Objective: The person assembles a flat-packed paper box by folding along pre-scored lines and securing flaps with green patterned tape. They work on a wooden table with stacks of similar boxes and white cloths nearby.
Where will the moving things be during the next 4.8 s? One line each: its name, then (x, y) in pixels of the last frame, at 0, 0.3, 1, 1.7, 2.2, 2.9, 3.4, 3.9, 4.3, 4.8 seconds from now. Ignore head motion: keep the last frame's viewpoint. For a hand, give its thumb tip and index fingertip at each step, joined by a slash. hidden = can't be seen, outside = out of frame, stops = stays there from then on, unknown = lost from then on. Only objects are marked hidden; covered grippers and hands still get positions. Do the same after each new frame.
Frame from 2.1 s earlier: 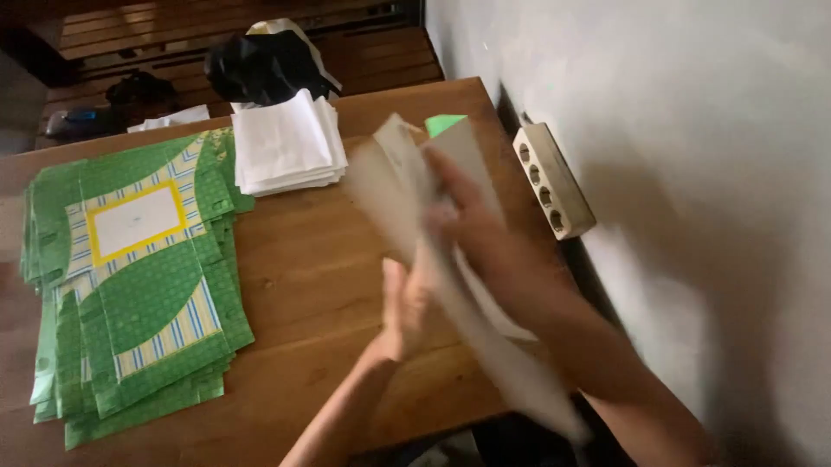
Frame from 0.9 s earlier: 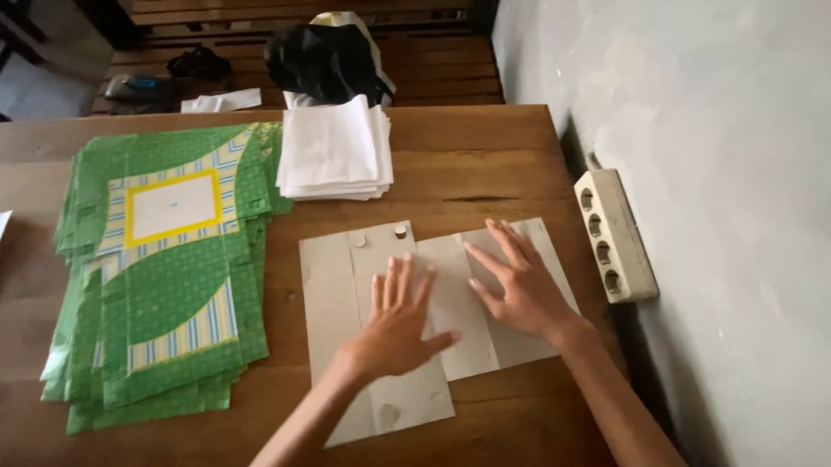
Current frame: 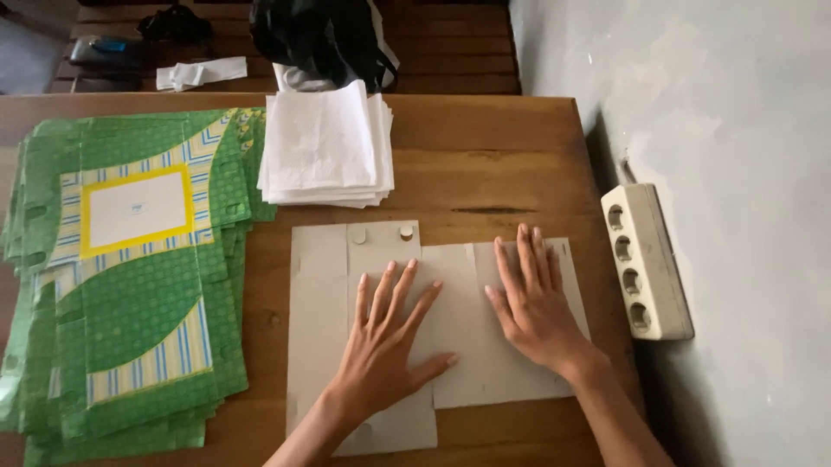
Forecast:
flat green patterned paper box with grey inside: (435, 326) (432, 332) (432, 334) (446, 406) (442, 407) (433, 420) (441, 443) (441, 443) (441, 443) (447, 439)
left hand: (456, 355)/(441, 283) (449, 348)/(430, 275) (432, 338)/(416, 247) (450, 409)/(424, 316) (515, 446)/(500, 370) (424, 460)/(390, 385) outside outside outside/(582, 450) outside/(542, 400)
right hand: (488, 292)/(497, 239) (482, 296)/(490, 242) (480, 303)/(486, 249) (463, 408)/(469, 349) (527, 403)/(547, 347) (586, 420)/(598, 380) (594, 451)/(597, 416) (586, 438)/(593, 409) (584, 438)/(592, 406) outside/(578, 432)

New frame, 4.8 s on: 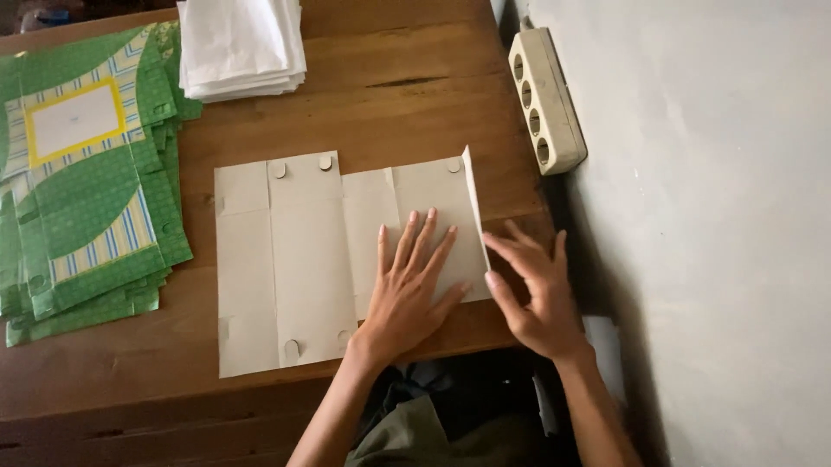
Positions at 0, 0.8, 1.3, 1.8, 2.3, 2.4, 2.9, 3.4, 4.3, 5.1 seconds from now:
left hand: (469, 287)/(455, 230) (471, 291)/(462, 195) (468, 286)/(453, 219) (470, 283)/(454, 218) (470, 285)/(453, 219) (469, 286)/(452, 219) (469, 285)/(454, 219) (468, 286)/(452, 218) (466, 287)/(453, 218) (426, 214)/(420, 179)
right hand: (487, 276)/(480, 241) (484, 271)/(491, 262) (479, 216)/(489, 210) (469, 193)/(479, 186) (484, 265)/(490, 255) (478, 260)/(490, 246) (463, 187)/(480, 181) (468, 213)/(484, 196) (465, 209)/(481, 185) (484, 264)/(453, 225)

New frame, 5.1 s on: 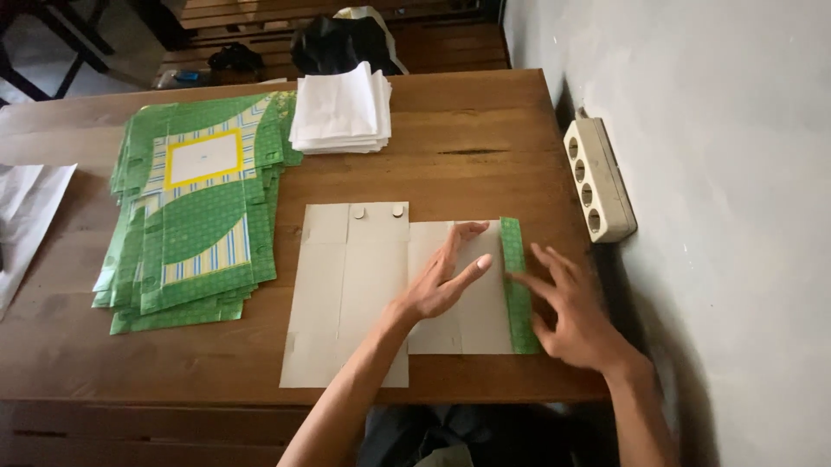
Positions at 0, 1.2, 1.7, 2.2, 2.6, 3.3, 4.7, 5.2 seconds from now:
flat green patterned paper box with grey inside: (414, 289) (393, 318) (416, 295) (423, 291) (425, 288) stops
left hand: (491, 263)/(485, 232) (259, 394)/(271, 360) (313, 212)/(302, 187) (514, 347)/(521, 273) (526, 309)/(527, 237) (505, 287)/(512, 246) (523, 327)/(516, 256) (525, 328)/(514, 256)
right hand: (534, 317)/(509, 277) (579, 294)/(566, 298) (575, 270)/(573, 262) (551, 277)/(552, 280) (562, 287)/(552, 266) (523, 310)/(519, 284) (526, 241)/(536, 243) (528, 273)/(535, 271)

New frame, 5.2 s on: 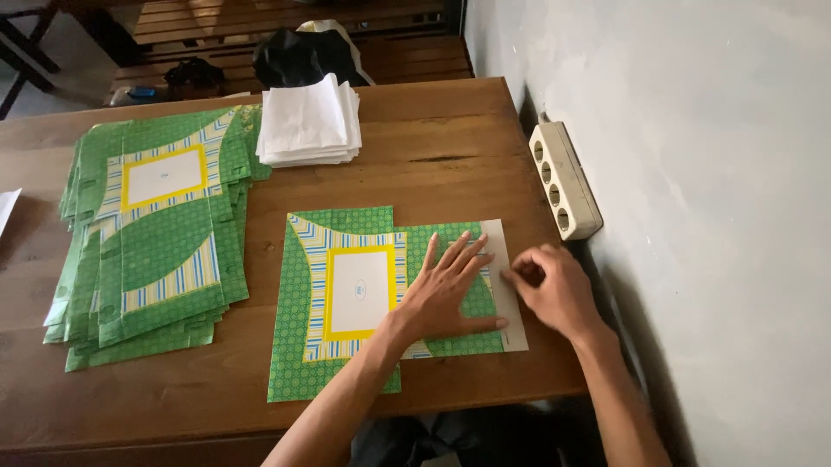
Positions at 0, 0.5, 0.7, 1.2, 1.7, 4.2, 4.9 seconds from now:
flat green patterned paper box with grey inside: (404, 293) (402, 294) (403, 294) (403, 293) (402, 294) (441, 252) (454, 255)
left hand: (508, 330)/(492, 259) (504, 326)/(493, 256) (506, 329)/(493, 259) (507, 327)/(493, 258) (504, 328)/(490, 260) (500, 314)/(466, 288) (493, 339)/(475, 287)
right hand: (507, 275)/(514, 272) (517, 318)/(522, 309) (508, 290)/(517, 280) (501, 241)/(510, 240) (513, 296)/(514, 273) (496, 364)/(500, 364) (483, 384)/(496, 351)

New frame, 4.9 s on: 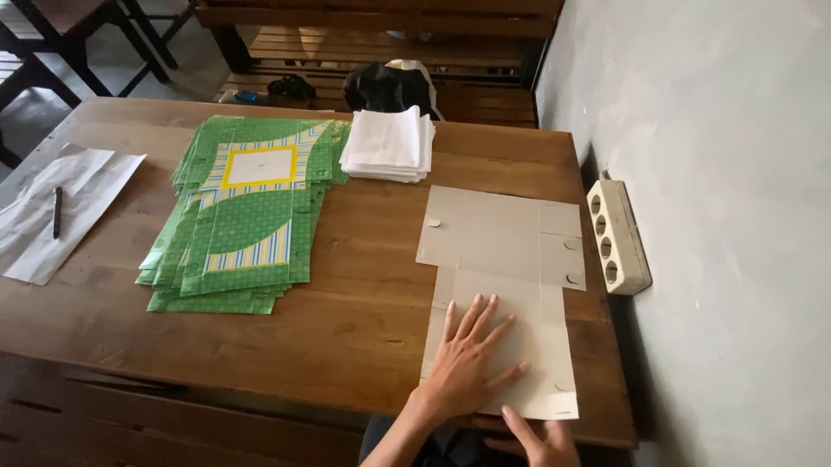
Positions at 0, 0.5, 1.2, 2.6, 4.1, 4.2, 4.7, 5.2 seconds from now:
left hand: (526, 366)/(516, 316) (522, 366)/(521, 329) (524, 402)/(508, 343) (527, 404)/(510, 344) (497, 387)/(497, 357) (469, 384)/(466, 359) (432, 402)/(426, 370) (464, 408)/(462, 384)
right hand: (506, 412)/(523, 385) (552, 409)/(556, 395) (542, 397)/(550, 369) (545, 375)/(558, 362) (534, 403)/(504, 355) (521, 407)/(487, 349) (485, 385)/(482, 344) (476, 392)/(467, 353)

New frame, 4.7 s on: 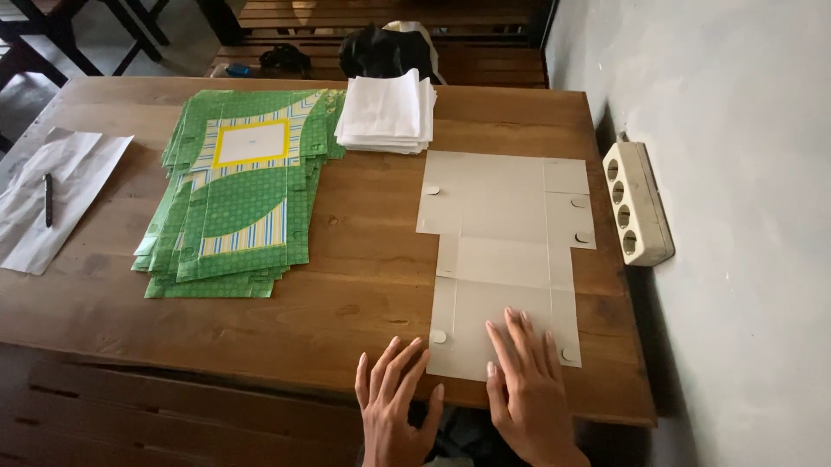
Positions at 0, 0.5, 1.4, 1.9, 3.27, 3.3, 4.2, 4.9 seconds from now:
left hand: (439, 386)/(431, 353) (473, 391)/(470, 366) (461, 366)/(464, 323) (455, 367)/(464, 321) (460, 361)/(469, 324) (458, 363)/(471, 333) (454, 370)/(447, 364) (451, 339)/(444, 322)
right hand: (494, 366)/(491, 324) (484, 374)/(474, 334) (475, 374)/(467, 348) (476, 375)/(468, 348) (523, 381)/(500, 348) (532, 382)/(504, 351) (572, 384)/(574, 375) (561, 361)/(569, 361)

